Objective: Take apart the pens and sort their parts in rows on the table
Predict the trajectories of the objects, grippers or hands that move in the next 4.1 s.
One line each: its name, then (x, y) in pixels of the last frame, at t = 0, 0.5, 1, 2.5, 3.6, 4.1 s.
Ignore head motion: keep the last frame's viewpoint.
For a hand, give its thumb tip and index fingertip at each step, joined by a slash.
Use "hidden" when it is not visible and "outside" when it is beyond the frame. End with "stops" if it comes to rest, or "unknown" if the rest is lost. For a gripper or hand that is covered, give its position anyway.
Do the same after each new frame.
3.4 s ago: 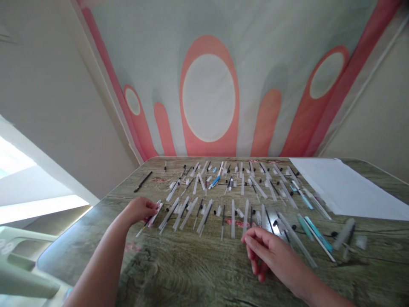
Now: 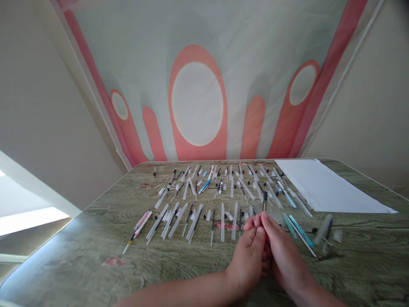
black pen: (265, 217) (247, 205) (239, 229) (238, 230) (231, 240) (235, 242)
left hand: (263, 228)/(271, 238) (231, 193)/(232, 196) (231, 198)/(237, 200) (189, 171)/(190, 174) (226, 209)/(233, 214) (225, 209)/(232, 210)
right hand: (264, 215)/(256, 225) (264, 212)/(256, 205) (243, 232)/(231, 236) (241, 234)/(233, 238) (231, 249)/(237, 260) (240, 235)/(231, 245)

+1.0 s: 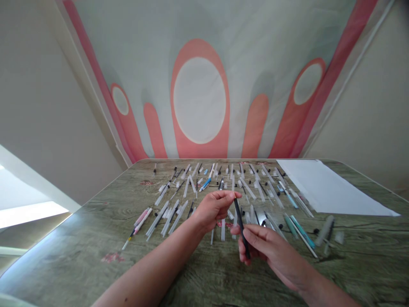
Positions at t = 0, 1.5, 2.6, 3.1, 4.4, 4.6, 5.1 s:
black pen: (242, 228) (240, 229) (234, 239) (237, 241) (238, 252) (240, 244) (238, 254)
left hand: (234, 196)/(239, 198) (191, 168)/(191, 172) (229, 208)/(235, 212) (228, 208)/(234, 209) (213, 192)/(217, 191) (223, 202)/(228, 205) (200, 180)/(201, 180)
right hand: (245, 232)/(233, 235) (243, 233)/(234, 237) (233, 248)/(238, 259) (242, 234)/(232, 244) (237, 243)/(236, 251) (240, 237)/(237, 245) (235, 245)/(235, 253)

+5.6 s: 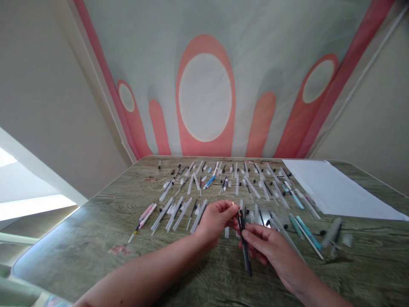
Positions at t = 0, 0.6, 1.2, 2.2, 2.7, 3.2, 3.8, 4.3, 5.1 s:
black pen: (245, 243) (249, 239) (245, 239) hidden hidden (169, 168) stops
thin dark ink refill: (241, 235) (244, 226) (243, 237) hidden hidden hidden hidden hidden hidden
clear pen with black grip: (159, 166) (159, 166) (159, 166) hidden hidden hidden hidden (159, 163) (235, 226)
left hand: (240, 206)/(241, 213) (247, 221)/(248, 226) (249, 224)/(252, 227) unknown
right hand: (244, 232)/(239, 239) (245, 229)/(241, 237) (244, 233)/(240, 236) (238, 236)/(239, 248) (237, 236)/(238, 249) (236, 237)/(238, 250) (236, 238)/(238, 250) (236, 239)/(237, 251) (257, 221)/(247, 214)

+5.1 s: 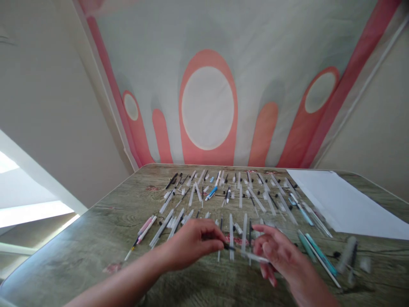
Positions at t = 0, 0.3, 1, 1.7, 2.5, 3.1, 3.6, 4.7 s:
clear pen with black grip: (243, 253) (241, 272) (248, 291) (242, 278) (251, 289) (252, 295) (252, 289) (251, 285)
left hand: (223, 243)/(223, 242) (234, 240)/(231, 239) (239, 245)/(243, 250) (235, 242)/(239, 248) (238, 246)/(248, 248) (234, 243)/(240, 246) (232, 240)/(238, 243) (224, 231)/(229, 230)
right hand: (265, 244)/(253, 232) (244, 269)/(240, 292) (246, 266)/(237, 276) (239, 263)/(230, 264) (246, 263)/(241, 278) (246, 263)/(239, 279) (247, 259)/(240, 273) (245, 263)/(239, 276)

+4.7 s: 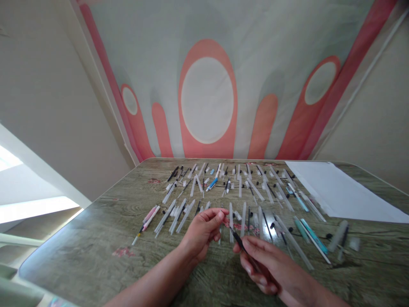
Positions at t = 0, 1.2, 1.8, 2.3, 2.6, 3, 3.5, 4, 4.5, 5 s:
clear pen with black grip: (248, 255) (254, 255) (256, 256) (255, 255) (256, 256) (265, 243) (257, 251) (255, 261) (256, 253) (241, 237)
translucent ink refill: hidden hidden hidden hidden hidden hidden hidden (215, 212) (248, 254) (239, 238)
left hand: (224, 214)/(228, 214) (217, 181)/(213, 181) (212, 175)/(214, 171) (220, 185)/(220, 183) (221, 186)/(218, 183) (237, 201)/(240, 200) (240, 215)/(246, 215) (207, 189)/(210, 186) (245, 221)/(247, 223) (234, 211)/(237, 211)
right hand: (243, 241)/(238, 253) (248, 239)/(242, 250) (249, 240)/(242, 251) (250, 241)/(242, 251) (250, 241)/(243, 252) (260, 226)/(253, 232) (252, 235)/(247, 240) (249, 241)/(246, 248) (253, 234)/(250, 243) (247, 245)/(246, 258)

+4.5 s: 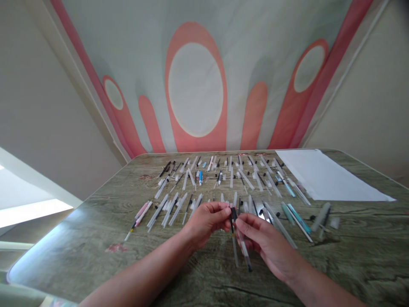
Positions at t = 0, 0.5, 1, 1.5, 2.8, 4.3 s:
clear pen with black grip: (242, 239) (227, 225) (220, 213) (221, 214) (222, 211) (206, 184)
translucent ink refill: (234, 240) (226, 227) (219, 214) (219, 215) (220, 212) hidden
left hand: (231, 210)/(234, 212) (221, 202)/(225, 201) (211, 194)/(214, 194) (212, 195)/(215, 197) (213, 194)/(215, 196) (212, 181)/(210, 183)
right hand: (238, 221)/(236, 230) (232, 233)/(233, 244) (232, 232)/(227, 244) (229, 236)/(228, 252) (234, 229)/(228, 230) (228, 241)/(223, 245)

